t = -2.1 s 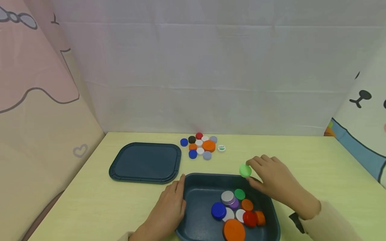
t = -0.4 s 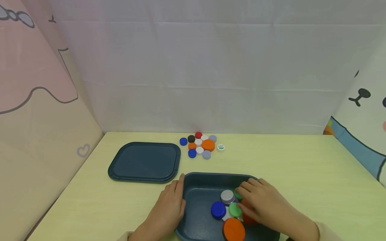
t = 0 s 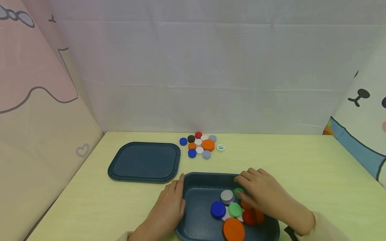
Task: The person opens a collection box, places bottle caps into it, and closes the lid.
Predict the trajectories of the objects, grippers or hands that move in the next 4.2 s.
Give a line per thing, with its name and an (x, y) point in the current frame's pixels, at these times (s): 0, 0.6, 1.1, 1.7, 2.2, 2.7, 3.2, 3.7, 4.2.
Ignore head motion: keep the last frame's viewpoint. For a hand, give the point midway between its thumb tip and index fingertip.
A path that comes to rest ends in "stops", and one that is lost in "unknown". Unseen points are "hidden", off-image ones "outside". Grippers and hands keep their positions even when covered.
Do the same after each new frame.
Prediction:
right hand: (235, 188) (237, 164) (233, 155) (229, 150) (225, 148) (223, 149) (221, 149) (224, 149) (229, 150)

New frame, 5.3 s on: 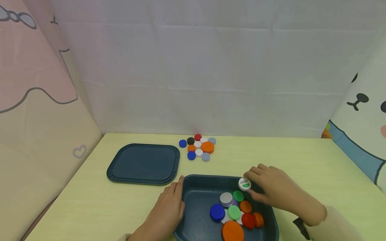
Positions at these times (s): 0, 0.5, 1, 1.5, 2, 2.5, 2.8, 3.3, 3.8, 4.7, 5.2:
white bottle cap with green logo: (244, 184) (248, 216) (250, 229) (250, 232) (251, 237) stops
left hand: (182, 187) (182, 187) (182, 187) (182, 188) (182, 188) (181, 188) (181, 186) (177, 173) (180, 161) (189, 155) (190, 155)
right hand: (246, 186) (246, 217) (246, 230) (247, 235) (247, 230) (253, 201) (259, 197) (262, 200) stops

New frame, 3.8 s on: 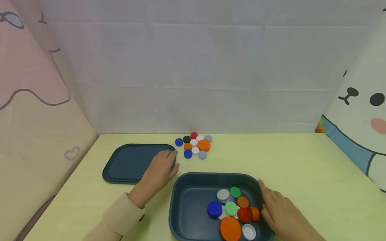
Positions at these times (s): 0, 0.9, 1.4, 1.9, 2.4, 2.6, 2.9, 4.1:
small blue bottle cap: (188, 154) (188, 154) (189, 153) (188, 153) (186, 150) (187, 152) (194, 166) (201, 207)
left hand: (177, 159) (185, 153) (187, 153) (187, 152) (185, 152) (186, 154) (192, 168) (200, 209)

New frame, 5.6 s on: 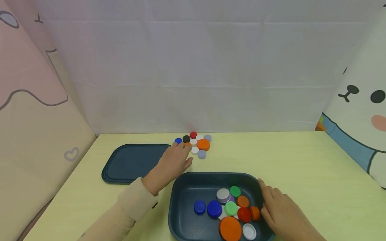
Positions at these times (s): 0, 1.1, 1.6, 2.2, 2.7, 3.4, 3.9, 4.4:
small orange bottle cap: (188, 145) (188, 145) (188, 145) (189, 147) (188, 147) (187, 146) (200, 168) (209, 187)
left hand: (190, 155) (186, 144) (185, 146) (187, 147) (186, 148) (185, 148) (198, 169) (207, 188)

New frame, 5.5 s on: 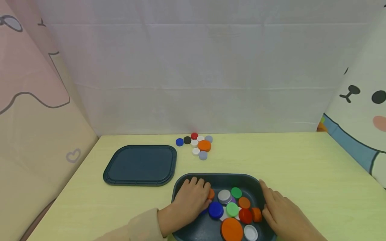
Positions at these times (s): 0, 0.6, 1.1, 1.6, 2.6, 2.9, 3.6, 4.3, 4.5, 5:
left hand: (208, 195) (209, 195) (207, 177) (200, 157) (194, 150) (194, 152) (195, 152) (192, 149) (191, 148) (192, 152)

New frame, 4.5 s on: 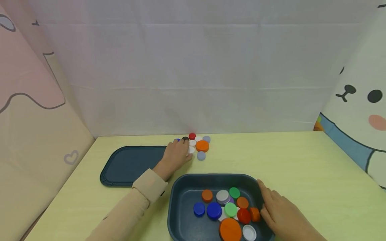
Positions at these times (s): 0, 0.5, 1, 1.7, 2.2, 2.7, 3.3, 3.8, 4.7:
plain white bottle cap: (191, 150) (194, 151) (200, 170) (210, 212) (210, 221) (209, 229) stops
left hand: (189, 148) (190, 153) (198, 172) (210, 213) (210, 223) (210, 223) (212, 201) (205, 171) (197, 152)

